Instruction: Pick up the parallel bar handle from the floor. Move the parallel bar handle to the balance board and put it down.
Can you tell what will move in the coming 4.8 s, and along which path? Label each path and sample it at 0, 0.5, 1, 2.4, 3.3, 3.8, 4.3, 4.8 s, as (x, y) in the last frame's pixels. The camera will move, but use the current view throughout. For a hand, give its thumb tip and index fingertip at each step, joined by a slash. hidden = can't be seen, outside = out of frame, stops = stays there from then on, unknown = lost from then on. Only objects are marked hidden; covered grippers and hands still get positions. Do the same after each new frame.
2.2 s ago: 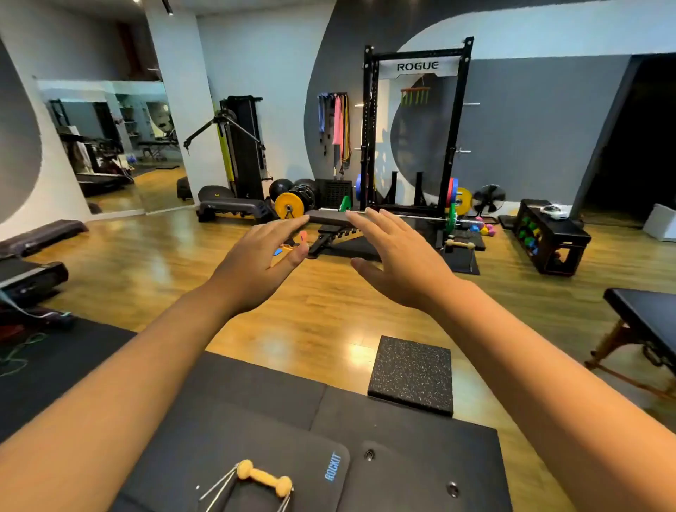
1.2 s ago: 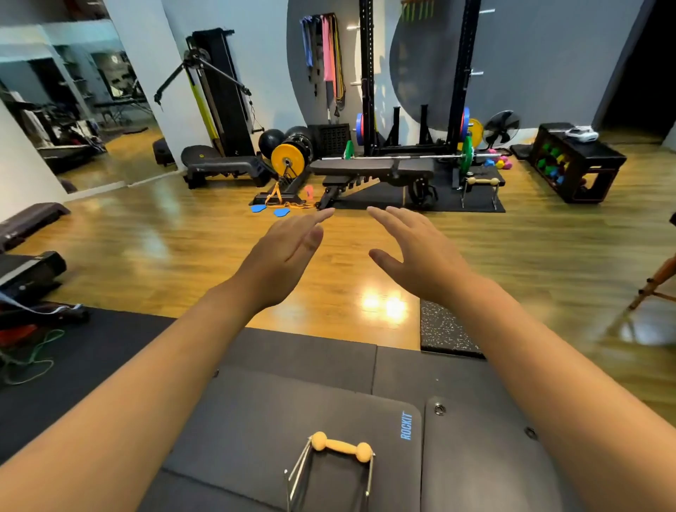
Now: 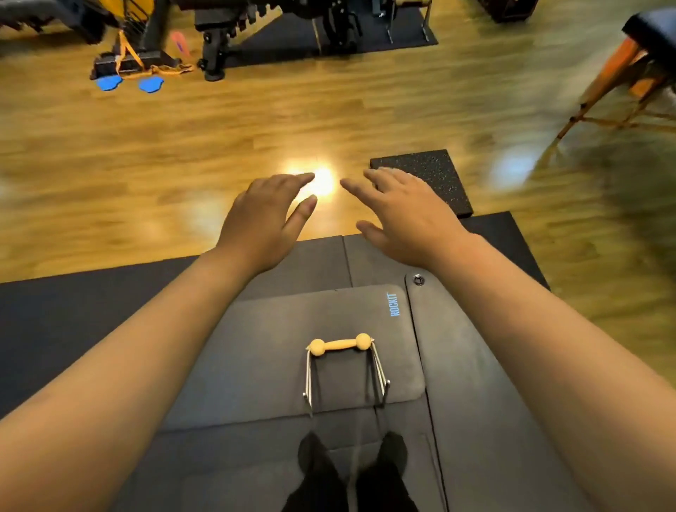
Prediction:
wooden parallel bar handle with metal legs: (340, 344) (340, 344) (340, 344) (340, 346) (344, 290) (357, 130) outside hidden
left hand: (309, 199)/(310, 176) (337, 260)/(334, 245) (332, 309)/(332, 296) (315, 370)/(311, 380) (307, 324)/(302, 330) (275, 184)/(288, 202) outside unknown
right hand: (359, 221)/(347, 176) (361, 270)/(352, 241) (360, 314)/(355, 292) (367, 367)/(381, 368) (380, 316)/(389, 323) (424, 188)/(432, 207) outside unknown

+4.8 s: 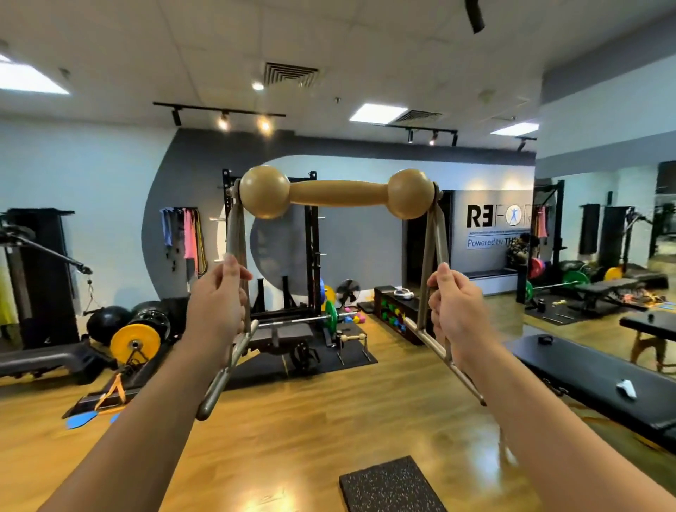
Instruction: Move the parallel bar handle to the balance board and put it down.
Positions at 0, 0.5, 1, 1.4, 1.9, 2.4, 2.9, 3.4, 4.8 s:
wooden parallel bar handle with metal legs: (338, 193) (398, 201) (486, 210) (449, 213) (393, 216) (388, 215) (370, 211) (344, 209) (245, 223)
left hand: (227, 255)/(249, 277) (282, 260)/(301, 283) (371, 264)/(382, 283) (363, 258)/(372, 272) (336, 249)/(344, 259) (346, 240)/(352, 248) (337, 230)/(341, 236) (316, 224)/(320, 230) (230, 236)/(231, 242)
right hand: (445, 265)/(428, 286) (485, 269)/(470, 289) (529, 266)/(517, 284) (493, 257)/(482, 273) (433, 250)/(426, 266) (414, 237)/(411, 248) (390, 228)/(388, 236) (362, 222)/(360, 229) (257, 235)/(257, 241)

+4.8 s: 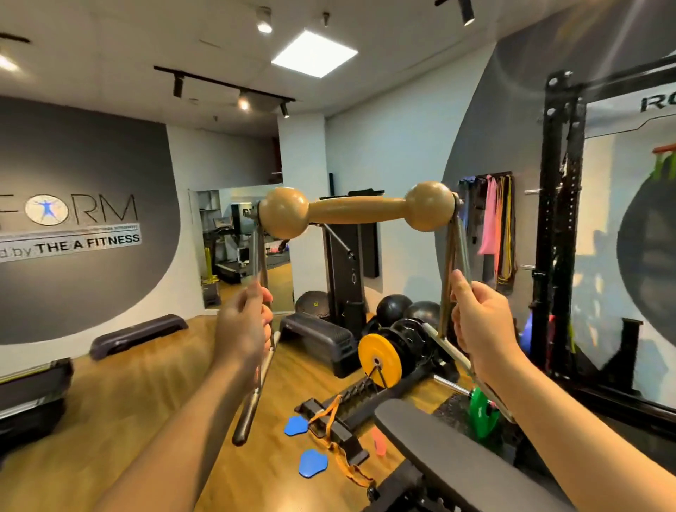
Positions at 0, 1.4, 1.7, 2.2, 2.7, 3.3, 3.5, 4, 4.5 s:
wooden parallel bar handle with metal legs: (356, 210) (228, 212) (218, 208) (201, 203) (178, 206) (166, 210) (161, 213) (147, 216) (142, 219)
left hand: (251, 278)/(270, 300) (186, 240)/(193, 251) (183, 230)/(189, 240) (172, 223)/(178, 230) (151, 224)/(157, 230) (144, 225)/(148, 230) (141, 228)/(145, 232) (127, 229)/(131, 233) (125, 230)/(128, 235)
right hand: (455, 272)/(449, 302) (267, 234)/(266, 245) (252, 228)/(250, 236) (230, 219)/(229, 225) (205, 221)/(204, 228) (189, 222)/(188, 228) (184, 224)/(183, 230) (169, 227)/(168, 232) (162, 228)/(161, 233)

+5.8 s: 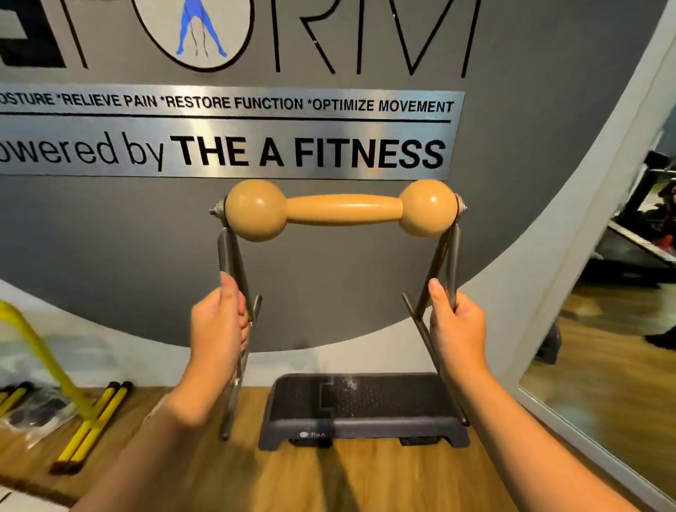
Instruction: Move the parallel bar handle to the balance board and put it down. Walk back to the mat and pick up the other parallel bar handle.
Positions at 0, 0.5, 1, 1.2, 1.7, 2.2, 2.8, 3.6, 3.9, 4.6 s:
wooden parallel bar handle with metal legs: (343, 209) (326, 240) (330, 294) (333, 322) (328, 351) (328, 358) (324, 361) (327, 369) (327, 370) (316, 344)
left hand: (225, 272)/(240, 314) (268, 271)/(271, 298) (287, 310)/(290, 318) (291, 330)/(287, 344) (295, 357)/(290, 370) (295, 369)/(293, 378) (292, 374)/(293, 380) (295, 379)/(294, 389) (297, 382)/(295, 386) (298, 338)/(302, 343)
right hand: (436, 281)/(432, 312) (384, 275)/(381, 292) (366, 311)/(365, 322) (363, 331)/(364, 347) (356, 363)/(358, 375) (351, 368)/(353, 383) (348, 372)/(345, 379) (349, 377)/(349, 389) (344, 388)/(347, 386) (324, 338)/(322, 340)

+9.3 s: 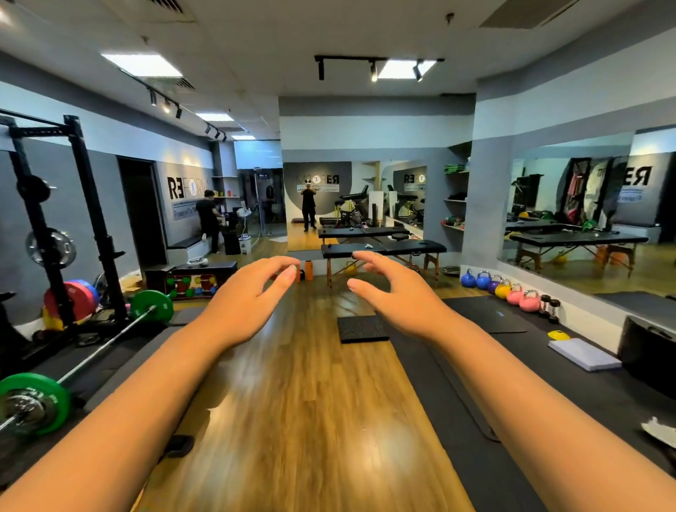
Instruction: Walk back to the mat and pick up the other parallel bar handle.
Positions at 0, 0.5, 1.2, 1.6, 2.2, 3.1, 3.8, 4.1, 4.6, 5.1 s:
left hand: (291, 264)/(302, 257) (323, 234)/(327, 230) (325, 215)/(326, 214) (320, 211)/(322, 210) (314, 209)/(314, 208) (296, 207)/(296, 207) (284, 204)/(281, 205) (273, 206)/(271, 206) (255, 213)/(253, 213) (242, 220)/(238, 220)
right hand: (350, 274)/(353, 245) (350, 233)/(353, 217) (341, 216)/(342, 207) (337, 210)/(339, 204) (326, 209)/(326, 205) (304, 208)/(304, 204) (289, 206)/(287, 203) (278, 207)/(275, 205) (263, 212)/(260, 210) (246, 219)/(241, 217)

